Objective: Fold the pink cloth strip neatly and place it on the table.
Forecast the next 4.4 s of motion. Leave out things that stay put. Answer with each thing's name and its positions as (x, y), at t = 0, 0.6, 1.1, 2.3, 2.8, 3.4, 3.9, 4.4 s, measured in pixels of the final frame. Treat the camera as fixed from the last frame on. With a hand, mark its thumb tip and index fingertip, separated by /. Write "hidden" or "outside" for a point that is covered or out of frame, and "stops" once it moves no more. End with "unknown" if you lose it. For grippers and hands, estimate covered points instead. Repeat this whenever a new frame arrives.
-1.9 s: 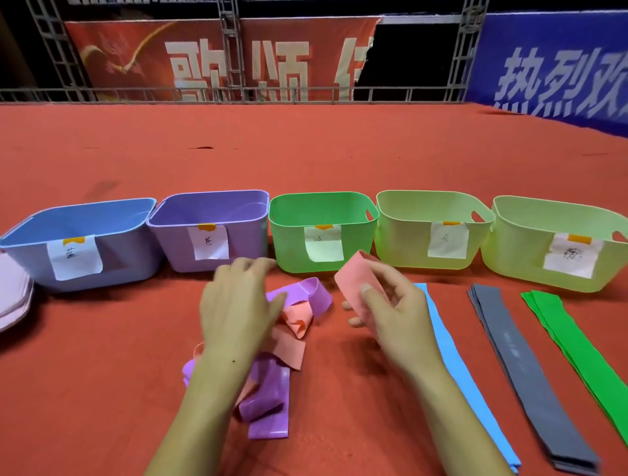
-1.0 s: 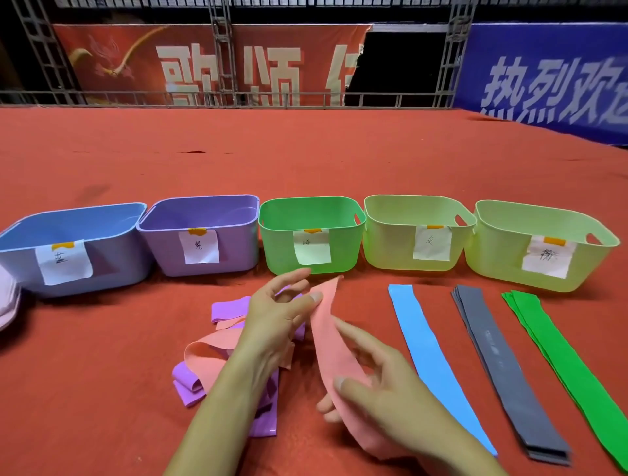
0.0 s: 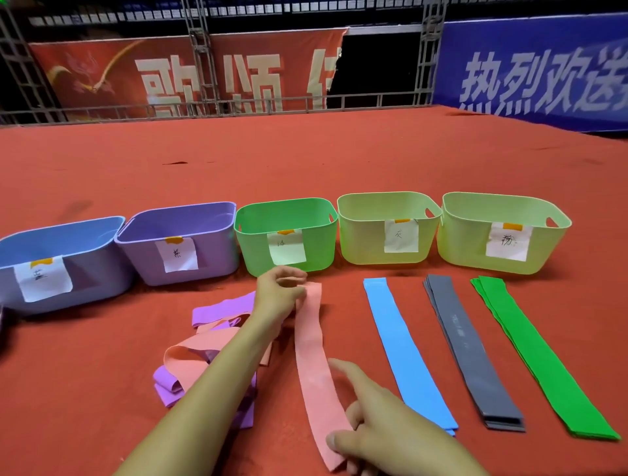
pink cloth strip: (316, 373) (342, 358) (337, 326) (337, 326) (337, 326) (337, 326) (337, 326) hidden
pink cloth strip: (194, 353) (194, 353) (194, 353) (238, 344) (240, 304) (286, 355) (333, 345) (340, 350)
left hand: (301, 297)/(304, 281) (326, 290)/(325, 281) (333, 295)/(331, 295) (246, 303)/(251, 308) (186, 247)/(197, 243) (222, 275)/(228, 267) (309, 260)/(309, 259) (328, 270)/(325, 271)
right hand: (326, 439)/(321, 355) (345, 415)/(341, 389) (324, 360)/(332, 368) (257, 312)/(262, 296) (230, 360)/(239, 338) (308, 408)/(299, 338) (349, 414)/(357, 386) (348, 422)/(351, 389)

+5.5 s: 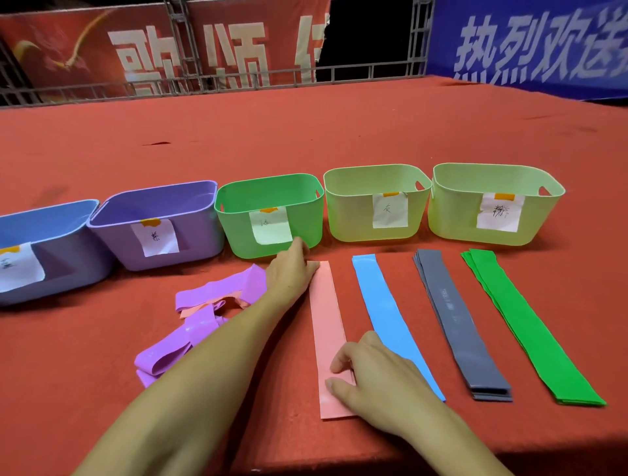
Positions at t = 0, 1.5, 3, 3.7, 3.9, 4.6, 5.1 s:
pink cloth strip: (329, 336) (307, 367) stops
pink cloth strip: (211, 306) (247, 295) (252, 275) (271, 295) (268, 294) (229, 276) (237, 311)
left hand: (315, 261)/(304, 255) (233, 274)/(230, 289) (217, 259)/(226, 257) (268, 320)/(269, 265) (265, 310)/(264, 289) (203, 241)/(212, 229) (173, 243)/(187, 238)
right hand: (328, 376)/(335, 364) (251, 318)/(244, 304) (267, 292)/(267, 266) (276, 299)/(252, 259) (272, 296)/(258, 255) (215, 336)/(227, 309) (293, 364)/(274, 337)

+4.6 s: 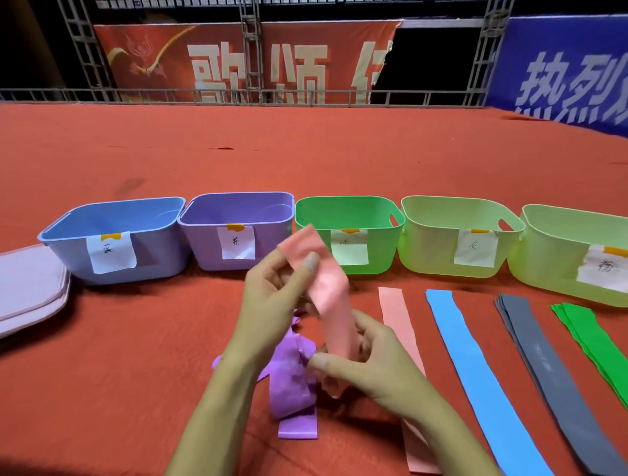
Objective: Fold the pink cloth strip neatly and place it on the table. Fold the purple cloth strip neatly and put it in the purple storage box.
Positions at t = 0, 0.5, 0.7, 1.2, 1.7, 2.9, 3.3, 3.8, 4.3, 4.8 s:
pink cloth strip: (332, 299) (331, 336) (368, 354) (418, 355) (409, 367) (408, 364) stops
purple cloth strip: (290, 378) (290, 378) (290, 378) hidden hidden hidden hidden (284, 385) (302, 326) (337, 303)
left hand: (312, 260)/(318, 248) (270, 255)/(281, 251) (310, 268)/(319, 267) (391, 259)/(391, 265) (393, 278)/(391, 280) (405, 290)/(395, 287) (376, 309)/(370, 306) (290, 323)/(291, 325) (283, 329)/(287, 315) (309, 350)/(277, 334)
right hand: (313, 360)/(322, 332) (387, 405)/(370, 371) (429, 432)/(415, 388) (454, 430)/(452, 408) (426, 445)/(426, 410) (422, 418)/(425, 419) (402, 370)/(397, 365) (293, 412)/(298, 368) (327, 338)/(328, 320) (349, 316)/(365, 285)

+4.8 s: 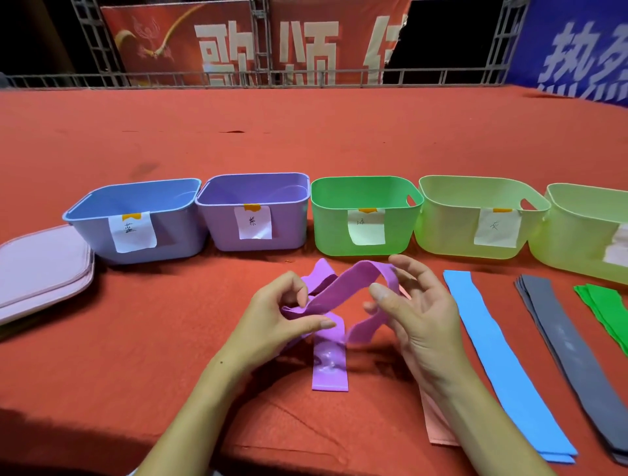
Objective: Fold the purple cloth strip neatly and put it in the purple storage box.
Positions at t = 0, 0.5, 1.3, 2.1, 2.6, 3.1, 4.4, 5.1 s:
purple cloth strip: (361, 277) (352, 296) (381, 341) (389, 342) (381, 308) stops
purple cloth strip: (330, 358) (330, 358) (330, 358) (330, 358) (330, 358) (332, 337) (308, 291) (373, 337)
purple cloth strip: (318, 275) (318, 275) (318, 275) (318, 275) (330, 266) (295, 280) stops
left hand: (329, 325)/(298, 309) (281, 278)/(286, 269) (357, 268)/(357, 262) (366, 268)/(359, 262) (331, 282)/(335, 279) (334, 334)/(327, 315) (283, 213)/(278, 221) (339, 265)/(342, 263)
right hand: (371, 291)/(386, 262) (351, 329)/(354, 294) (375, 388)/(376, 370) (369, 386)/(380, 363) (356, 383)/(358, 349) (348, 353)/(348, 354) (319, 348)/(315, 319) (377, 387)/(383, 358)

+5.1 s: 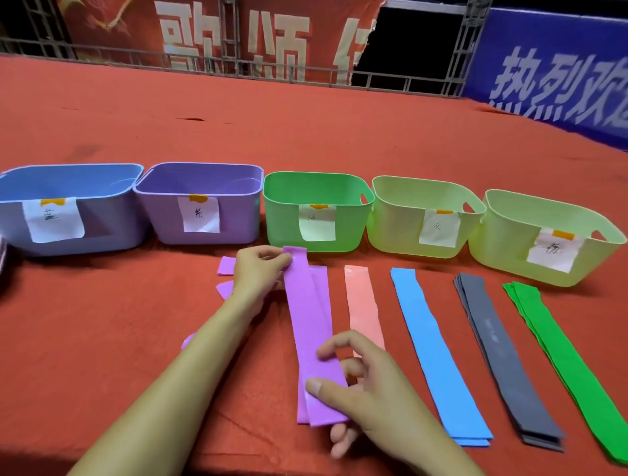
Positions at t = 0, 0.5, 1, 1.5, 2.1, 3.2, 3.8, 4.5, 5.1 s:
purple cloth strip: (312, 334) (312, 335) (316, 340) (317, 341) (316, 342) (313, 312) stops
purple cloth strip: (188, 342) (188, 342) (188, 342) (188, 342) (188, 342) (188, 342) (237, 322) (284, 317) (267, 340)
left hand: (288, 260)/(291, 259) (308, 259)/(307, 261) (313, 260)/(308, 267) (319, 256)/(311, 267) (314, 263)/(309, 266) (237, 271)/(230, 285) (247, 327)/(244, 301) (294, 315)/(296, 273) (287, 303)/(280, 292)
right hand: (310, 384)/(320, 355) (330, 377)/(318, 372) (329, 385)/(320, 375) (320, 400)/(318, 387) (308, 391)/(318, 370) (296, 345)/(306, 362) (285, 329)/(287, 337) (316, 291)/(309, 296) (299, 302)/(292, 298)

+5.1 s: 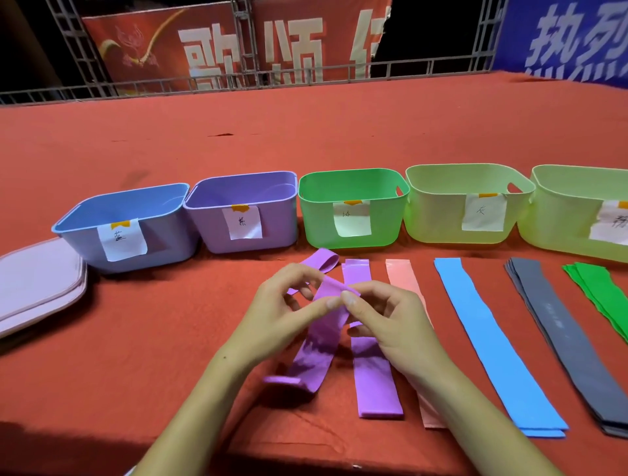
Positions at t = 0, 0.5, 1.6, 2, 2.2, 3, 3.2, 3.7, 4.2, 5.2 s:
purple cloth strip: (324, 334) (304, 331) (375, 323) (371, 329) (371, 330) (372, 333) (372, 333) (370, 337) stops
purple cloth strip: (320, 261) (320, 261) (320, 261) (320, 261) (320, 261) (320, 261) (320, 261) (320, 261) (331, 251) (223, 238)
left hand: (336, 298)/(328, 289) (291, 252)/(284, 263) (347, 245)/(347, 254) (355, 256)/(346, 259) (359, 256)/(348, 263) (361, 262)/(344, 256) (361, 261)/(342, 260) (307, 258)/(298, 258) (300, 276)/(293, 270) (300, 238)/(298, 234)
right hand: (347, 297)/(340, 294) (311, 356)/(312, 329) (384, 366)/(388, 332) (381, 376)/(373, 368) (381, 381)/(372, 371) (373, 390)/(370, 366) (372, 387)/(372, 367) (367, 352)/(372, 369) (358, 320)/(356, 332) (313, 251)/(315, 246)

